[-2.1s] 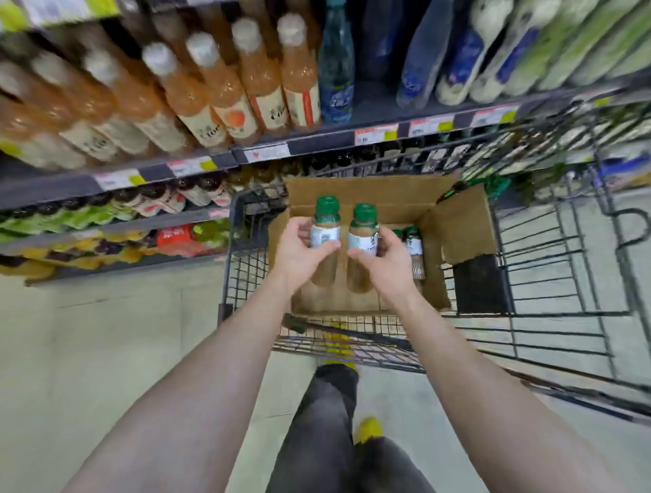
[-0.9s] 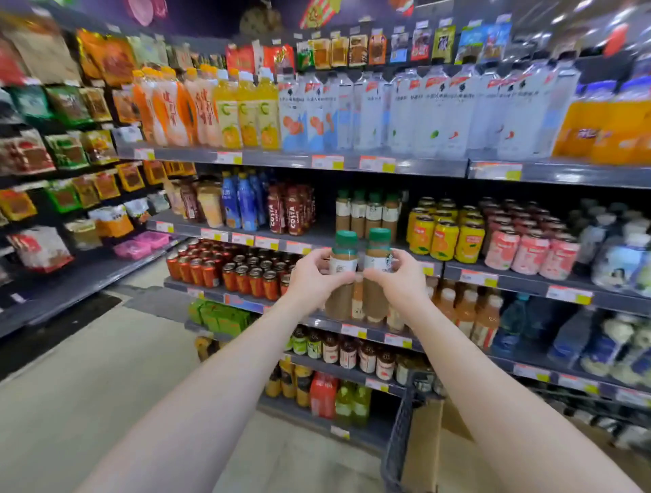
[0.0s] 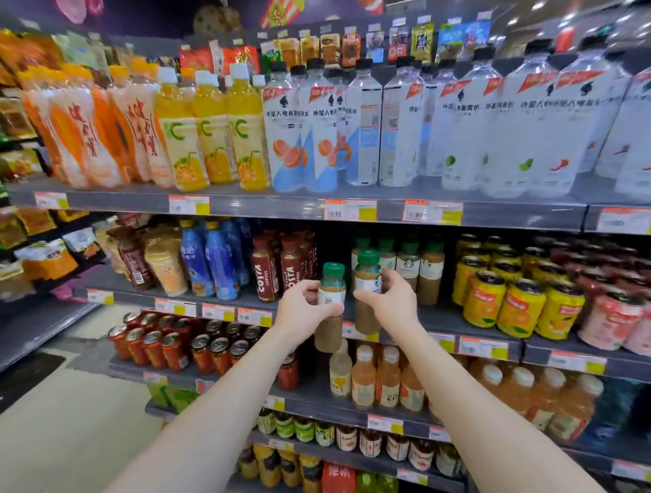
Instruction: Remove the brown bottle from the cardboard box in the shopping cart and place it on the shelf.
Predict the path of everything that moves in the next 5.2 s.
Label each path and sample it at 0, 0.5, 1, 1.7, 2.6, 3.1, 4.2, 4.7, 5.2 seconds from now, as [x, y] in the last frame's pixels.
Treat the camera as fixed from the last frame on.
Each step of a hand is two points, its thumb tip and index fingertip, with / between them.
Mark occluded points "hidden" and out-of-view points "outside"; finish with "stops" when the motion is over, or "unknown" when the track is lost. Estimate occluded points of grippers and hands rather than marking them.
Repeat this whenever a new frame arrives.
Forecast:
brown coffee bottle with green cap: [331, 307] [324, 288] [333, 290] [342, 292] [380, 288] [384, 281] stops
brown coffee bottle with green cap: [367, 292] [358, 281] [364, 281] [363, 275] [357, 274] stops
left hand: [341, 308]/[326, 287] [332, 284]/[316, 266] [339, 288]/[329, 270] [352, 289]/[338, 269] [385, 283]/[371, 275] [379, 274]/[375, 271] [381, 333]/[377, 318] outside/[418, 486] outside
right hand: [357, 289]/[377, 269] [345, 275]/[365, 261] [354, 276]/[364, 264] [354, 279]/[369, 269] [377, 286]/[384, 271] [381, 282]/[396, 265] [410, 330]/[412, 310] outside/[464, 487] outside

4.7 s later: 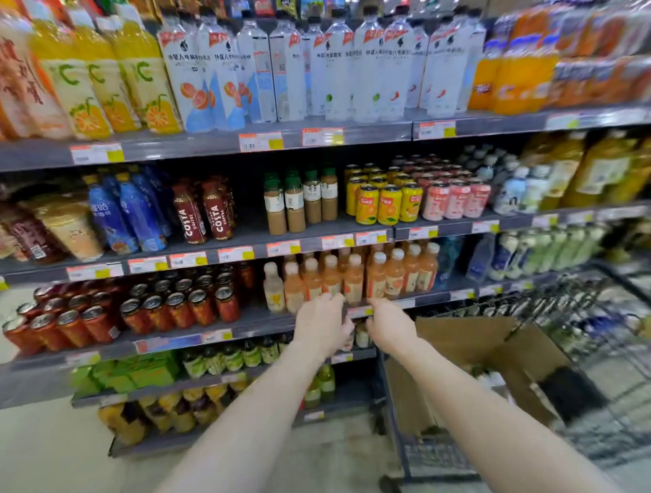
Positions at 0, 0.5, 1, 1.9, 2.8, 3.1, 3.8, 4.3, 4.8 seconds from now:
brown coffee bottle with green cap: hidden hidden [486, 388] [486, 388] [464, 388] [461, 393] [462, 360] [472, 352] [458, 324]
brown coffee bottle with green cap: hidden hidden [497, 386] [497, 386] [478, 384] [474, 386] [485, 353] [514, 350] [505, 315]
left hand: [349, 313]/[341, 306] [454, 369]/[444, 357] [561, 388]/[534, 368] [495, 359]/[478, 356] [472, 381]/[459, 390] [469, 385]/[454, 389] [472, 360]/[459, 353] [487, 351]/[463, 341] [472, 318]/[430, 305]
right hand: [372, 316]/[368, 305] [499, 384]/[496, 367] [611, 401]/[599, 395] [526, 367]/[526, 369] [482, 380]/[481, 378] [470, 382]/[474, 380] [478, 352]/[483, 347] [504, 350]/[506, 336] [489, 313]/[488, 290]

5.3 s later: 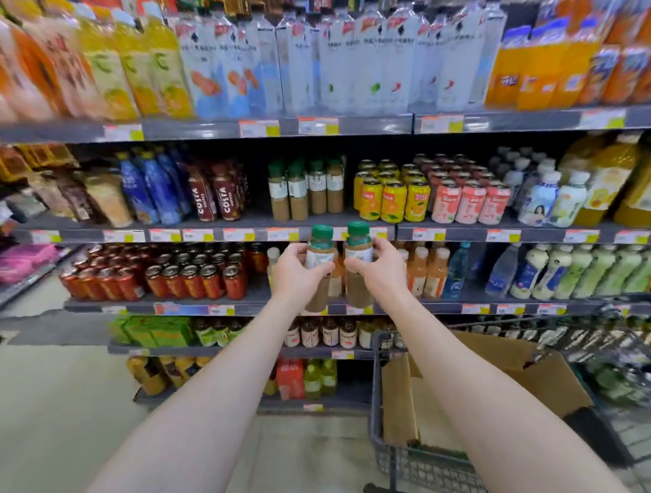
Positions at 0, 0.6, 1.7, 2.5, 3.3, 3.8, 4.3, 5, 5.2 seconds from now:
brown coffee bottle with green cap: [319, 268] [290, 231] [294, 206] [331, 187] [335, 192] stops
brown coffee bottle with green cap: [358, 264] [308, 208] [310, 183] [299, 165] stops
left hand: [333, 264]/[310, 248] [299, 227]/[286, 214] [301, 204]/[291, 193] [329, 187]/[322, 182] [319, 195]/[320, 189] [287, 205]/[271, 191] stops
right hand: [347, 258]/[369, 239] [306, 211]/[319, 197] [309, 188]/[323, 181] [325, 191]/[334, 174] [328, 198]/[345, 181] [329, 201]/[345, 192] [327, 209]/[347, 198] stops

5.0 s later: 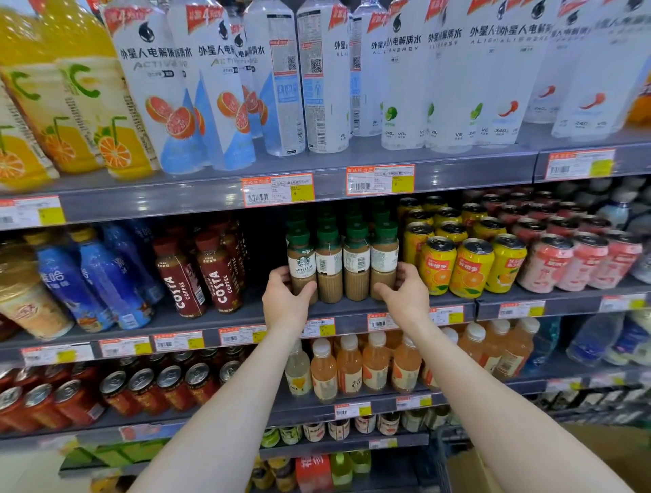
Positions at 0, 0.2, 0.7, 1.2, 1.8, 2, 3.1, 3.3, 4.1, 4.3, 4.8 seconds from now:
left hand: [313, 281]/[289, 267] [312, 282]/[289, 267] [327, 253]/[297, 234] [339, 236]/[316, 224] [333, 236]/[323, 222] [336, 235]/[325, 223] [332, 231]/[327, 223] [341, 233]/[328, 226] [342, 236]/[339, 225] stops
right hand: [377, 285]/[397, 264] [378, 287]/[399, 265] [376, 276]/[406, 253] [356, 236]/[362, 214] [353, 233]/[352, 217] [352, 238]/[356, 215] [349, 237]/[356, 216] [351, 236]/[356, 216] stops

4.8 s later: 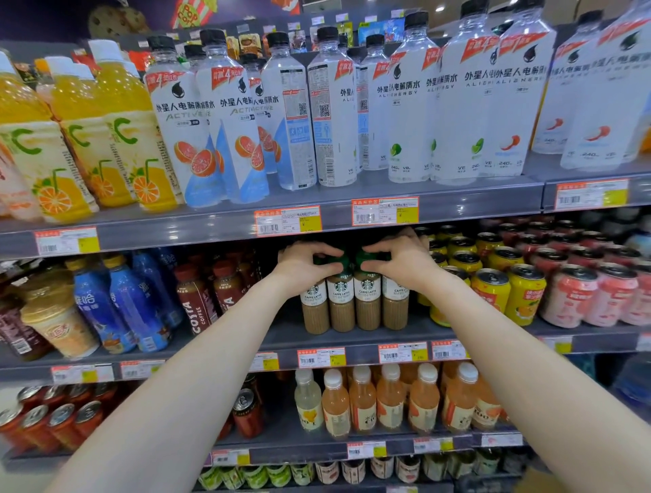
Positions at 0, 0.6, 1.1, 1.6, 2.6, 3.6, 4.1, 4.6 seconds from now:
left hand: [347, 265]/[347, 253] [331, 306]/[294, 283] [324, 311]/[303, 296] [295, 323]/[278, 304] [93, 347]/[87, 332] [119, 336]/[99, 319] stops
right hand: [360, 260]/[362, 245] [391, 304]/[418, 282] [388, 306]/[405, 285] [355, 325]/[358, 312] [139, 340]/[159, 317] [122, 329]/[156, 310] [130, 332]/[151, 309] [130, 330]/[151, 308]

